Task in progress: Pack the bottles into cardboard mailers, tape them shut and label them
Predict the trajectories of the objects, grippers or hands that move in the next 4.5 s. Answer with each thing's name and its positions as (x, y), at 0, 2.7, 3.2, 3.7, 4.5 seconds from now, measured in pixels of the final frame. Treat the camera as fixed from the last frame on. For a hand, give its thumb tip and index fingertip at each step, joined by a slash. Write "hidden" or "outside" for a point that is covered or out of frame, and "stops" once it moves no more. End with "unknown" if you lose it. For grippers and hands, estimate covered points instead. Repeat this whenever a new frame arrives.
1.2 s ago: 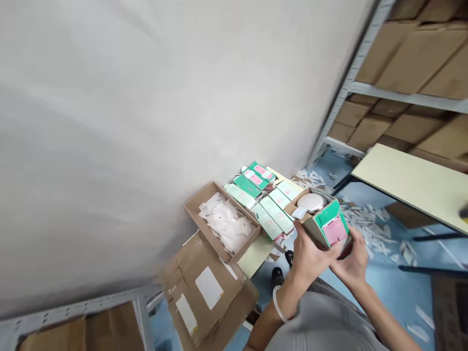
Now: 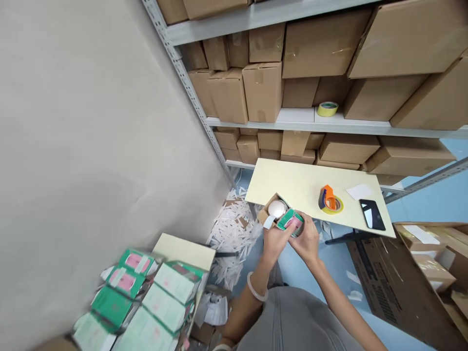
green and pink bottle box: (286, 220) hidden (281, 141) stops
pale blue bottle with steel lid: (276, 209) (316, 156) (320, 153) (300, 149) (303, 147)
right hand: (288, 228)/(296, 213) (323, 161)/(330, 148) (326, 155)/(333, 145) (305, 150)/(308, 141) (316, 155)/(307, 155)

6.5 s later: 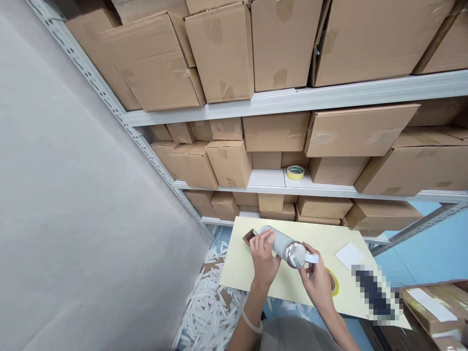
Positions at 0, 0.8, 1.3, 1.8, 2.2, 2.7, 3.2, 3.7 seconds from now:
green and pink bottle box: (249, 237) (242, 247) (249, 248) (254, 243) (255, 242) (257, 246) stops
pale blue bottle with steel lid: (282, 246) (259, 233) (252, 238) (255, 239) hidden hidden hidden hidden
left hand: (278, 250)/(277, 235) (249, 258)/(244, 247) (256, 255)/(243, 235) (258, 250)/(251, 233) (259, 246)/(250, 233) (256, 243)/(253, 232) (252, 247)/(247, 235) (255, 247)/(247, 238)
right hand: (298, 262)/(302, 245) (255, 240)/(262, 225) (250, 244)/(253, 233) (258, 236)/(258, 231) (258, 238)/(257, 238) (262, 247)/(260, 244) (262, 253)/(260, 247) (259, 251)/(258, 245)

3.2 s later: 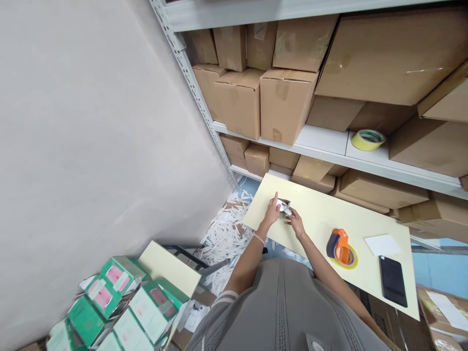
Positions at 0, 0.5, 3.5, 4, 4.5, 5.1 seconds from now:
right hand: (288, 213)/(287, 207) (286, 210)/(285, 204) outside outside outside outside

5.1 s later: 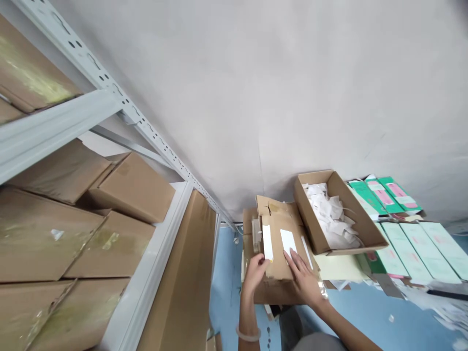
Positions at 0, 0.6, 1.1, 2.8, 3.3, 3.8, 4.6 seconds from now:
brown cardboard mailer with white labels: (287, 242) (367, 234) outside hidden hidden hidden hidden
left hand: (272, 259)/(272, 264) (288, 225)/(278, 213) (466, 295)/(423, 271) outside outside unknown
right hand: (296, 280)/(285, 254) (464, 312)/(418, 284) unknown

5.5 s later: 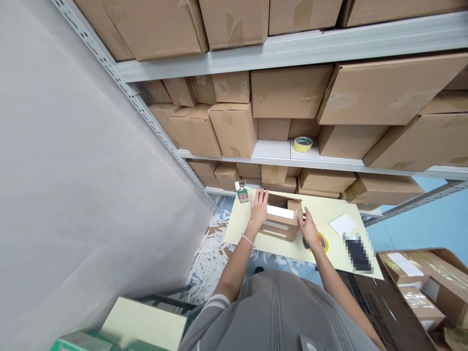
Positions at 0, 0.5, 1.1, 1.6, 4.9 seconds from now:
brown cardboard mailer with white labels: (279, 215) (278, 220) (287, 223) (284, 221) hidden
orange and blue tape dispenser: (319, 243) (312, 235) (319, 237) (319, 232) (283, 210)
left hand: (263, 211)/(268, 192) (274, 222)/(274, 211) (302, 232)/(300, 217) (301, 230)/(296, 215) unknown
right hand: (299, 216)/(304, 208) (317, 236)/(315, 232) (309, 247)/(309, 242) (309, 240)/(311, 239) (297, 206)/(305, 214)

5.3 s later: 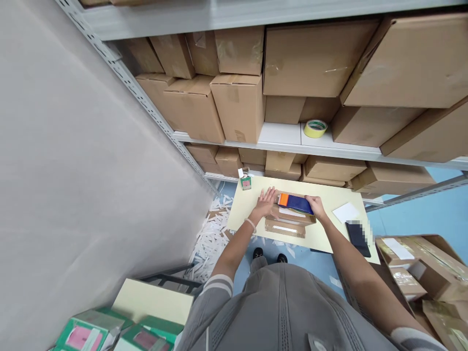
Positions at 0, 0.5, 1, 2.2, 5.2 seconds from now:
orange and blue tape dispenser: (295, 204) (302, 203) (360, 212) (330, 234) (327, 231)
left hand: (281, 220)/(277, 191) (276, 219)/(282, 193) (273, 219)/(280, 193) (273, 219)/(279, 193) (260, 199)/(255, 198)
right hand: (305, 196)/(312, 205) (307, 193)/(319, 202) (363, 201)/(371, 213) (344, 226)/(341, 230) unknown

